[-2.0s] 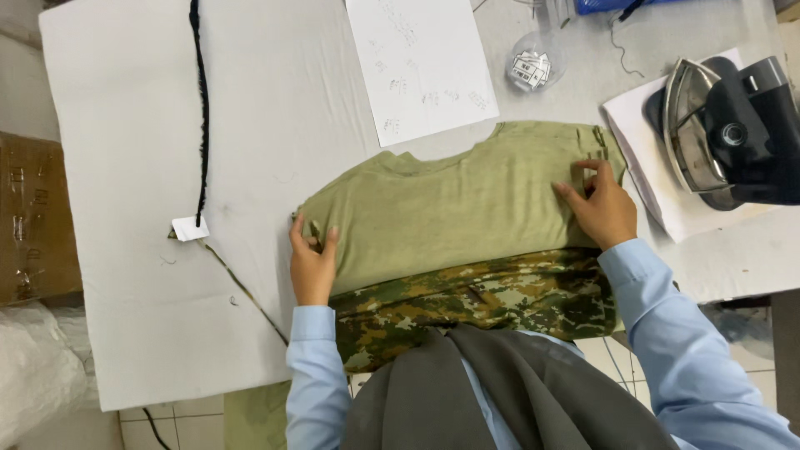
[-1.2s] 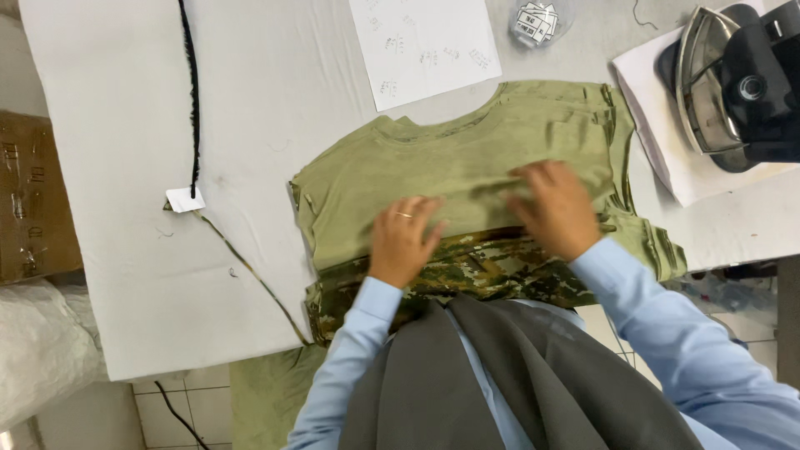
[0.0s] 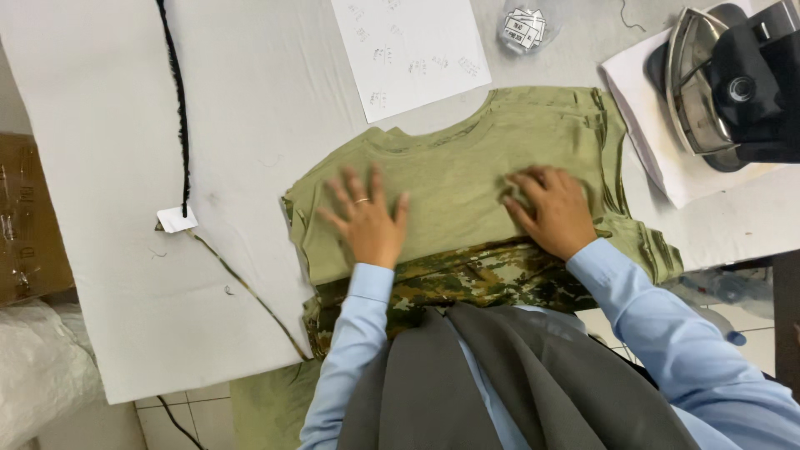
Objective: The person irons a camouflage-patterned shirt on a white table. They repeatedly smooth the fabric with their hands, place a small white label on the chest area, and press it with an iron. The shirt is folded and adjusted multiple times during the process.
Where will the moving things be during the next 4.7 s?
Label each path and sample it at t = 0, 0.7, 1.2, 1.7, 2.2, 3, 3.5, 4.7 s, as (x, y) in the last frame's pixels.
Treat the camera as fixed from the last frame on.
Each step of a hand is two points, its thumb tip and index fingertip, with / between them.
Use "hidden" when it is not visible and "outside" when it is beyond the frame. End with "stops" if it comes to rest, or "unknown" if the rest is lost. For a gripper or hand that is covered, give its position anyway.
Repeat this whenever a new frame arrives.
black and steel iron: (732, 87) (732, 87) (732, 87) (732, 87) (732, 87) (732, 87) (732, 87) (531, 132)
small white printed label: hidden (522, 24) (449, 197) (437, 188) (444, 191) (441, 196) (445, 194) (443, 201)
left hand: (415, 205)/(384, 173) (469, 209)/(461, 170) (371, 197)/(338, 173) (430, 205)/(378, 172) (432, 211)/(377, 167) (431, 213)/(378, 167) (430, 208)/(389, 170) (317, 202)/(299, 188)
right hand: (509, 208)/(512, 183) (518, 44)/(528, 34) (460, 202)/(459, 183) (456, 204)/(467, 175) (457, 203)/(474, 179) (455, 200)/(476, 180) (460, 198)/(478, 178) (510, 175)/(517, 134)

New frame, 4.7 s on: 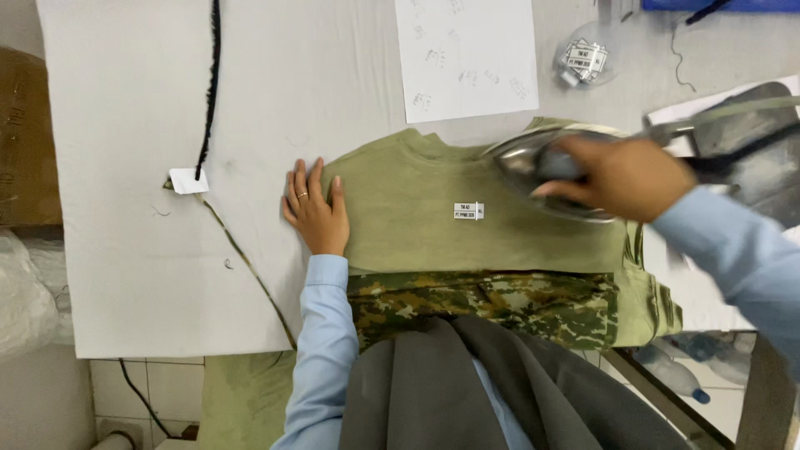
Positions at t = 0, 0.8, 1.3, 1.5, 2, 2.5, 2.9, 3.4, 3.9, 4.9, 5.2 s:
black and steel iron: (581, 169) (756, 182) (766, 177) stops
olive and camouflage shirt: (475, 297) (475, 297) (475, 297) (472, 294) (472, 317) (483, 313) (486, 314) (477, 289) (492, 279) (473, 216) (480, 225)
left hand: (339, 190)/(322, 171) (330, 200)/(322, 185) (437, 291)/(433, 273) (469, 312)/(465, 286) (418, 331)/(398, 336) (475, 337)/(462, 302) (470, 307)/(453, 292) (379, 275)/(391, 271) (328, 259)/(346, 240) (345, 189)/(317, 176) (342, 222)/(318, 198)
right hand: (545, 205)/(557, 165) (767, 114)/(753, 155) (481, 316)/(484, 313) (488, 276)/(486, 275) (533, 322)/(536, 317) (543, 287)/(539, 290) (538, 282)/(539, 278) (568, 271)/(561, 271) (638, 254)/(639, 264) (582, 178)/(601, 170) (619, 190)/(618, 179)

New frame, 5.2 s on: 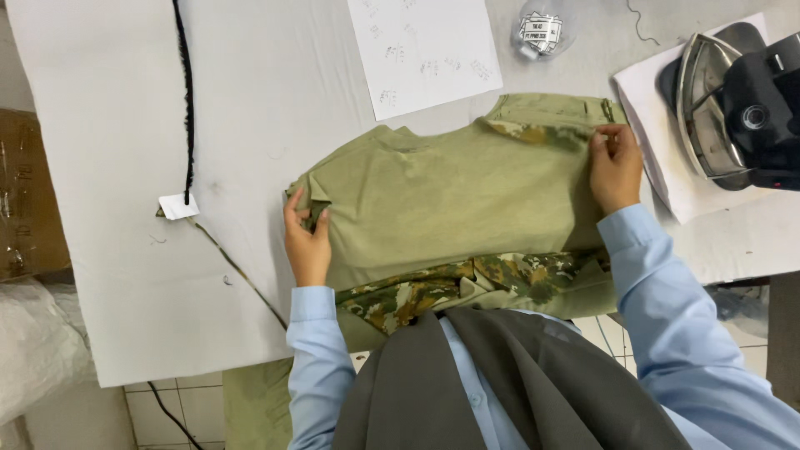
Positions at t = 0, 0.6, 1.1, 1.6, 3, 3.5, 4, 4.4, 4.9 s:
black and steel iron: (742, 112) (742, 112) (742, 112) (742, 112) (742, 112) (744, 102) (464, 185) (631, 130) (768, 123)
small white printed label: hidden hidden hidden (547, 23) (447, 195) stops
left hand: (325, 217)/(298, 197) (317, 231)/(299, 209) (430, 215)/(417, 175) (366, 191)/(328, 166) (439, 213)/(395, 170) (348, 192)/(313, 168) (323, 192)/(314, 170) (322, 194)/(313, 173) (351, 209)/(337, 190)
right hand: (594, 144)/(592, 134) (597, 176)/(609, 162) (512, 189)/(523, 144) (536, 35)/(546, 24) (459, 208)/(482, 190) (745, 54)/(796, 34) (419, 234)/(417, 200) (596, 116)/(621, 89) (661, 155)/(673, 127)

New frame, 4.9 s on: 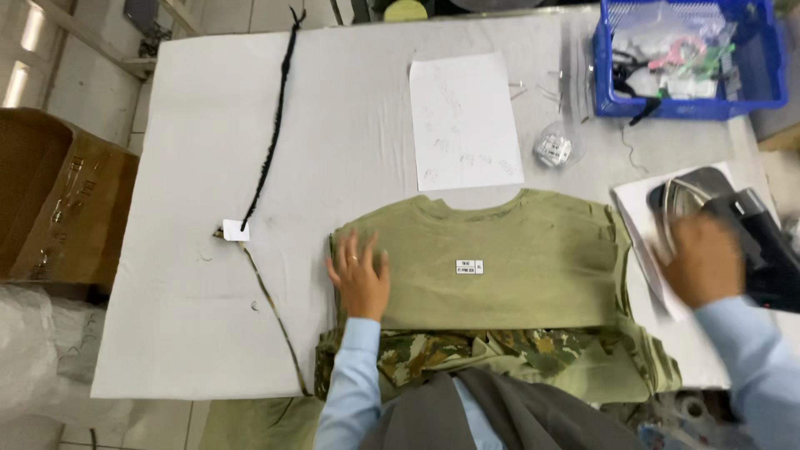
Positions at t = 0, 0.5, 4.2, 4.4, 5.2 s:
olive and camouflage shirt: (531, 381) (503, 330) (569, 344) (527, 322) (486, 286)
left hand: (387, 261)/(378, 244) (492, 351)/(488, 320) unknown
right hand: (652, 262)/(661, 241) (527, 337)/(532, 322) (551, 343)/(565, 339) (559, 345)/(571, 341) (592, 240)/(616, 231)

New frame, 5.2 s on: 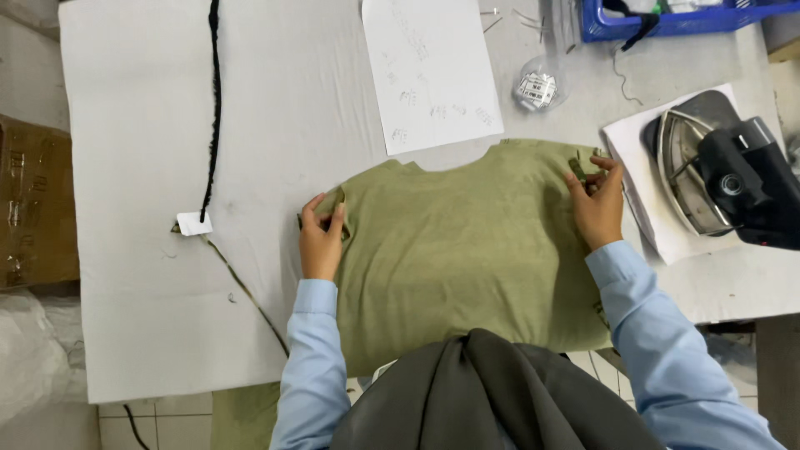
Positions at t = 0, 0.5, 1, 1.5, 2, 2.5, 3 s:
small white printed label: hidden hidden hidden (544, 83) (456, 227) stops
left hand: (340, 214)/(319, 205) (321, 272)/(309, 254) (435, 258)/(421, 220) (367, 217)/(333, 191) (389, 227)/(351, 200) (439, 244)/(394, 201) (399, 228)/(370, 198)
right hand: (571, 183)/(596, 170) (594, 237)/(608, 224) (525, 207)/(534, 194) (533, 92)/(539, 81) (467, 237)/(473, 223) (465, 236)/(485, 220) (599, 166)/(628, 154)

